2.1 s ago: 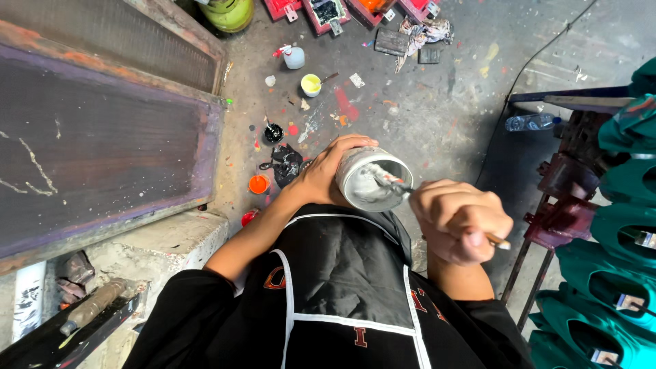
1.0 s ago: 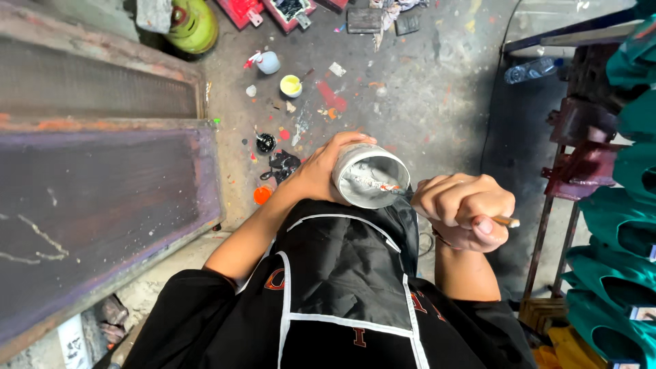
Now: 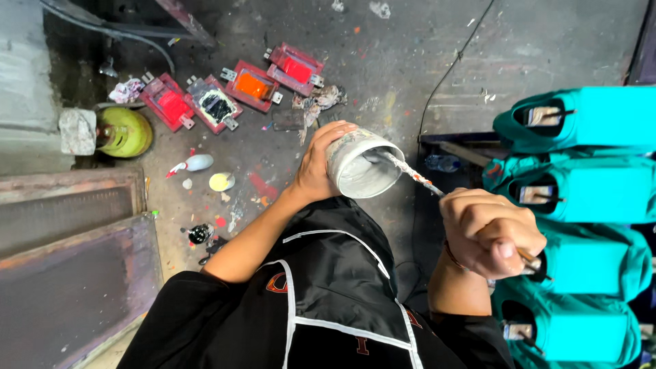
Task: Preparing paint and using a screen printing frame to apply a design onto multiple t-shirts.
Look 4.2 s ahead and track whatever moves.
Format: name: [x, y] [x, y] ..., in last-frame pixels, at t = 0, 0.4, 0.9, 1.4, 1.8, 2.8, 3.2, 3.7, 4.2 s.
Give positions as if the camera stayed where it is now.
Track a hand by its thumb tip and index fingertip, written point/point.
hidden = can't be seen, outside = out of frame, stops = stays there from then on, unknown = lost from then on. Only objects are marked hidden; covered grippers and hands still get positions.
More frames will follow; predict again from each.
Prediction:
white cup of grey paint: [365, 165] [438, 19] outside outside outside outside outside outside outside
paint-stained wooden stirring stick: [437, 191] [514, 18] outside outside outside outside outside outside outside
left hand: [362, 173]/[344, 133] [438, 34]/outside outside outside outside outside outside outside outside
right hand: [492, 247]/[485, 247] [598, 12]/[576, 43] outside outside outside outside outside outside outside

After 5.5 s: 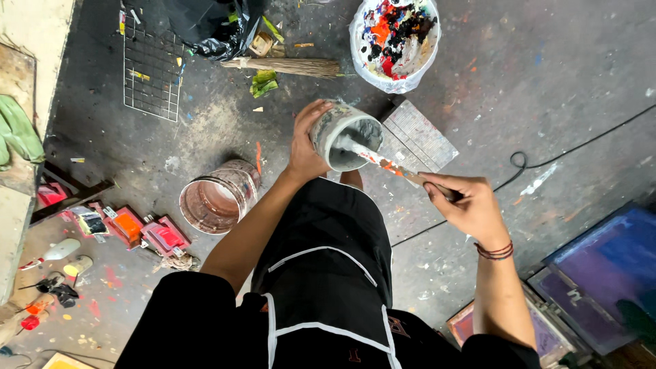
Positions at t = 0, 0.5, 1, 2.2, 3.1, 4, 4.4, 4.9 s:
white cup of grey paint: [347, 137] [354, 128] [340, 108] [314, 197] [318, 187] [322, 167] [333, 146] [347, 136]
paint-stained wooden stirring stick: [405, 174] [434, 174] [423, 69] [371, 167] [374, 177] [385, 169] [388, 158] [413, 163]
left hand: [356, 148]/[323, 112] [366, 146]/[327, 105] [351, 120]/[315, 90] [278, 213]/[329, 189] [290, 208]/[327, 161] [297, 190]/[327, 147] [322, 169]/[328, 118] [350, 165]/[336, 109]
right hand: [433, 192]/[423, 182] [464, 198]/[460, 186] [419, 97]/[424, 90] [422, 150]/[388, 156] [437, 178]/[405, 173] [417, 171]/[405, 165] [418, 170]/[407, 160] [443, 176]/[436, 164]

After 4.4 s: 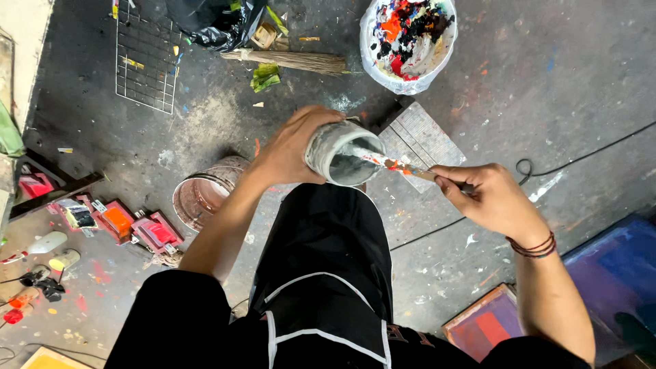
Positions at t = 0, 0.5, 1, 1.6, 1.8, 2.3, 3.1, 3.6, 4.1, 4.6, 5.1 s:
white cup of grey paint: [345, 154] [362, 143] [379, 115] [346, 119] [346, 126] [347, 170] [280, 228] [199, 337] outside outside outside
paint-stained wooden stirring stick: [407, 169] [433, 174] [469, 154] [411, 74] [437, 79] [503, 222] [313, 248] [204, 358] outside outside outside
left hand: [332, 179]/[342, 121] [364, 175]/[352, 111] [383, 145]/[365, 86] [354, 143]/[329, 93] [356, 152]/[330, 98] [343, 209]/[323, 121] [314, 244]/[232, 219] [235, 336]/[161, 345] outside outside outside
right hand: [443, 185]/[430, 172] [467, 190]/[459, 176] [494, 178]/[488, 167] [407, 108]/[412, 99] [436, 103]/[444, 98] [605, 266]/[594, 230] [409, 282]/[352, 255] outside/[214, 358] outside outside outside

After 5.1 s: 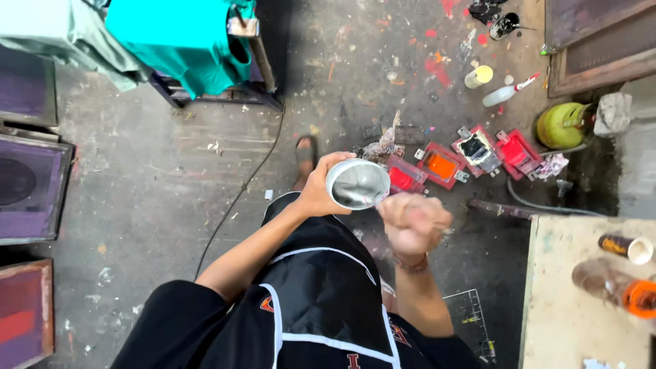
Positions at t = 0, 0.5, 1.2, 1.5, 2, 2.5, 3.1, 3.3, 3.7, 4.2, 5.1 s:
white cup of grey paint: [358, 184] outside outside outside outside outside outside outside outside outside outside
paint-stained wooden stirring stick: [377, 203] outside outside outside outside outside outside outside outside outside outside
left hand: [359, 211]/[343, 160] [398, 30]/outside outside outside outside outside outside outside outside outside outside
right hand: [412, 207]/[411, 231] outside/[461, 7] outside outside outside outside outside outside outside outside outside

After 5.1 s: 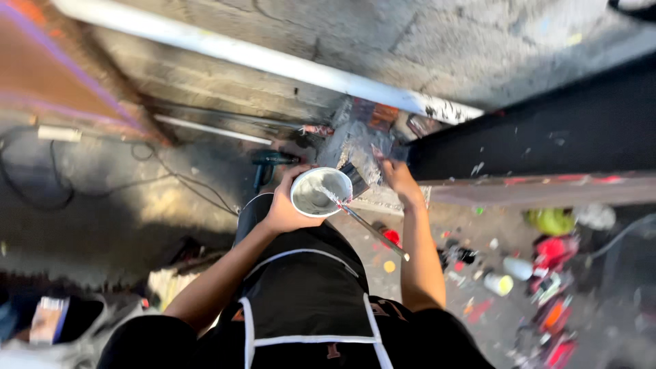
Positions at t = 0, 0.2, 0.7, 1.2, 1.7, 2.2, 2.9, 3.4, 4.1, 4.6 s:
white cup of grey paint: [321, 192] [314, 210] [145, 319] outside outside outside outside outside hidden hidden
paint-stained wooden stirring stick: [366, 224] [378, 238] [212, 276] outside outside outside outside hidden hidden hidden
small red-edged squeegee: [381, 157] [360, 176] [168, 199] outside outside outside outside outside hidden hidden
left hand: [331, 212]/[308, 167] [320, 240]/[284, 185] [191, 322]/[97, 328] outside outside outside outside outside unknown
right hand: [376, 167]/[383, 171] [367, 188]/[356, 187] [197, 210]/[197, 203] outside outside outside outside outside unknown

